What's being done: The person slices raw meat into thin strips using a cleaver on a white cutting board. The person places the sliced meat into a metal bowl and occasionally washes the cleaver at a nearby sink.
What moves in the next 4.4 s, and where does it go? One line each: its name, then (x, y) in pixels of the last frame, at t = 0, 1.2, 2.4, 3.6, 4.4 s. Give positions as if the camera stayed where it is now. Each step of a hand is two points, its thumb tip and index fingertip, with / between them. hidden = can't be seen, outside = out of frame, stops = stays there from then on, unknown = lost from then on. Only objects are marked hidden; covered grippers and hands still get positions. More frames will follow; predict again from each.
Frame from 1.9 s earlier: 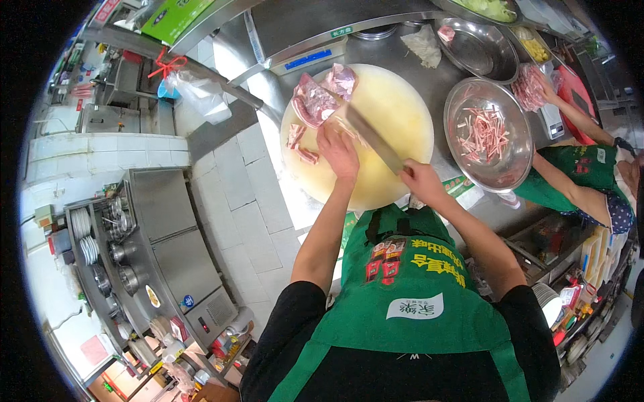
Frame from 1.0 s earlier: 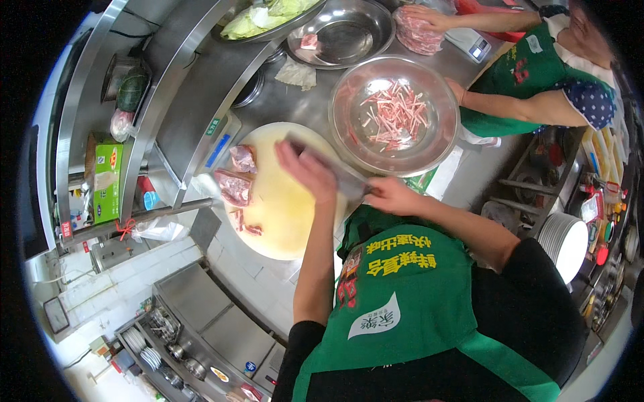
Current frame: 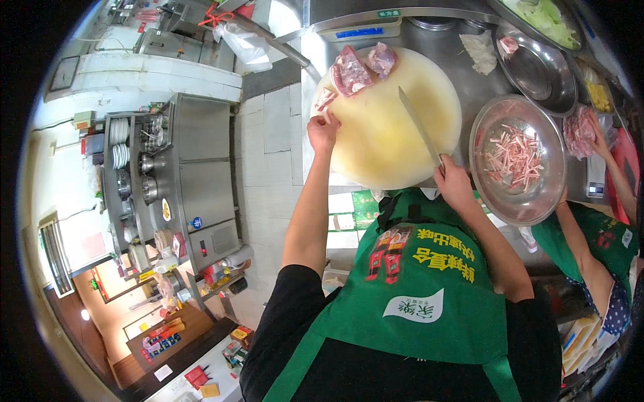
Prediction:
steel cleaver: (421, 128) (394, 154) (393, 150) (402, 145) (402, 150)
small piece of raw pork: (326, 117) (373, 146) (374, 144) (384, 140) (381, 141)
left hand: (336, 116)/(329, 124) (369, 152)/(366, 148) (374, 143)/(373, 138) (386, 142)/(382, 141) (388, 151)/(389, 145)
right hand: (436, 170)/(441, 159) (425, 186)/(426, 179) (424, 183)/(429, 181) (426, 179)/(429, 177) (431, 182)/(431, 175)

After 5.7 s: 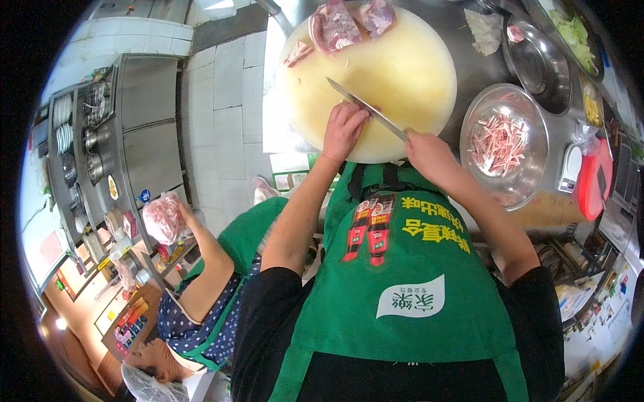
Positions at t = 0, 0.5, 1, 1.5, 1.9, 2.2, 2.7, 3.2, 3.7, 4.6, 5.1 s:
steel cleaver: (368, 110) (358, 106) (348, 98) (336, 92) (368, 112) (377, 119) (340, 94) (343, 99) (349, 105) (399, 112) (425, 125)
small piece of raw pork: (362, 112) (361, 113) (362, 113) (361, 115) (361, 114) (361, 116) (359, 118) (354, 115) (356, 118) (347, 123) (381, 122)
left hand: (364, 120)/(366, 114) (364, 120)/(363, 114) (362, 119)/(362, 114) (360, 121)/(360, 115) (359, 120)/(360, 114) (358, 121)/(359, 114) (357, 119)/(357, 113) (353, 117)/(352, 112) (354, 119)/(354, 114) (345, 131)/(345, 122) (376, 135)/(382, 120)
right hand: (409, 143)/(408, 139) (399, 139)/(402, 137) (391, 130)/(393, 127) (378, 122)/(378, 118) (407, 147)/(411, 145) (415, 152)/(419, 151) (376, 120)/(378, 117) (380, 126)/(381, 122) (385, 135)/(387, 135) (413, 147)/(420, 157) (428, 161)/(435, 173)

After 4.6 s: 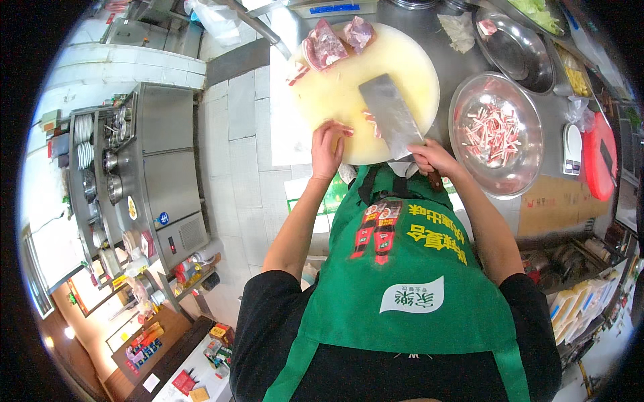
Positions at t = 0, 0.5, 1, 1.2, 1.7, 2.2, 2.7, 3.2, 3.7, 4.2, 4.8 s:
steel cleaver: (391, 116) (419, 127) (416, 126) (414, 125) (415, 123) (414, 123) (414, 124) (414, 123) (414, 123) (399, 125) (391, 124)
small piece of raw pork: (345, 131) (375, 126) (358, 134) (349, 132) (335, 122) stops
left hand: (344, 139)/(343, 130) (373, 139)/(376, 124) (360, 99)/(363, 97) (347, 127)/(351, 129) (366, 132)/(361, 124) (375, 127)/(376, 118) (352, 140)/(357, 140) (344, 139)/(354, 132) (365, 119)/(363, 112) (365, 128)/(368, 121) (370, 130)/(372, 125)
right hand: (408, 147)/(417, 156) (426, 160)/(435, 172) (423, 161)/(428, 169) (421, 161)/(428, 170) (423, 159)/(427, 168) (422, 159)/(425, 168) (420, 159)/(426, 167) (422, 159)/(425, 169) (422, 160)/(427, 168) (422, 166)/(428, 164) (417, 163)/(420, 159)

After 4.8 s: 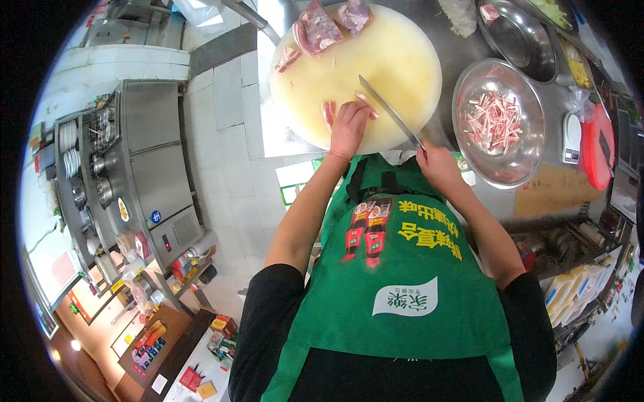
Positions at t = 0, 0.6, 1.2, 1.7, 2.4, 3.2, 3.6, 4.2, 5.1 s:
steel cleaver: (390, 112) (366, 93) (366, 90) (365, 99) (360, 94) (376, 113) (371, 110) (372, 113) (365, 108)
right hand: (418, 152)/(421, 147) (396, 130)/(399, 130) (394, 127)/(398, 127) (394, 136)/(398, 136) (390, 130)/(394, 129) (399, 150)/(403, 149) (395, 149)/(400, 149) (392, 149)/(396, 148) (389, 148)/(393, 148)

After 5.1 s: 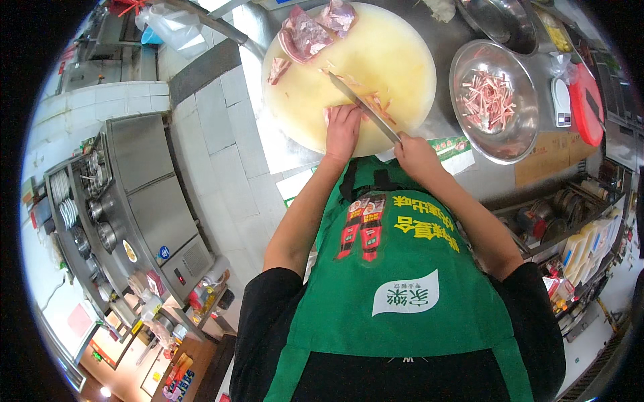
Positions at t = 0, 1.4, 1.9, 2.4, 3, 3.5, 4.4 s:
steel cleaver: (364, 108) (429, 108) (350, 100) (530, 144) (417, 100) (404, 117) (392, 128)
small piece of raw pork: (327, 116) (327, 116) (327, 116) (327, 116) (327, 116) (357, 115) (365, 122)
bunch of thin pork strips: (377, 105) (389, 101) (351, 93) (500, 95) hidden hidden hidden
left hand: (360, 118)/(362, 114) (363, 86)/(345, 70) (356, 90)/(333, 76) (488, 62)/(488, 59) (296, 119)/(291, 115) (355, 111)/(348, 115) (351, 133)/(358, 123)
right hand: (395, 144)/(399, 143) (431, 140)/(438, 154) (372, 134)/(376, 132) (521, 186)/(522, 184) (443, 148)/(446, 146) (413, 153)/(416, 157) (401, 168)/(404, 170)

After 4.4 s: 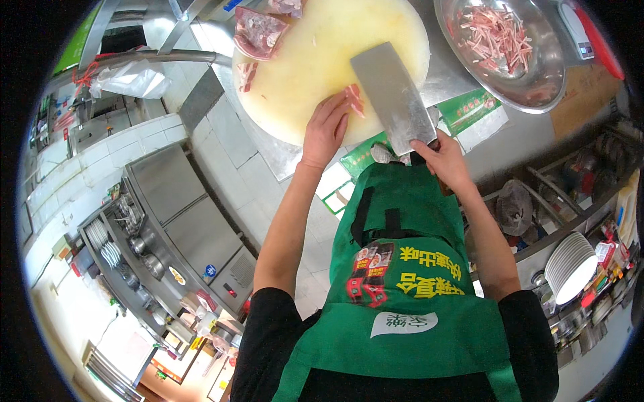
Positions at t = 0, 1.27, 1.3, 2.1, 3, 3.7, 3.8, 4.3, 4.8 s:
steel cleaver: (393, 97) (369, 80) (369, 82) (338, 89) (337, 85) (327, 80) (321, 80) (339, 72) (398, 54)
small piece of raw pork: (354, 99) (354, 103) (354, 103) (346, 104) (347, 101) (345, 99) (345, 102) (344, 102) (382, 89)
left hand: (346, 116)/(350, 102) (346, 123)/(351, 103) (346, 123)/(351, 103) (342, 110)/(341, 103) (343, 104)/(342, 97) (340, 105)/(340, 99) (340, 106)/(340, 99) (336, 111)/(337, 105) (347, 114)/(344, 99)
right hand: (415, 142)/(421, 143) (387, 123)/(398, 120) (388, 127)/(400, 124) (384, 138)/(388, 132) (384, 123)/(392, 121) (373, 120)/(378, 117) (370, 116)/(374, 114) (377, 105)/(390, 103) (424, 86)/(437, 99)

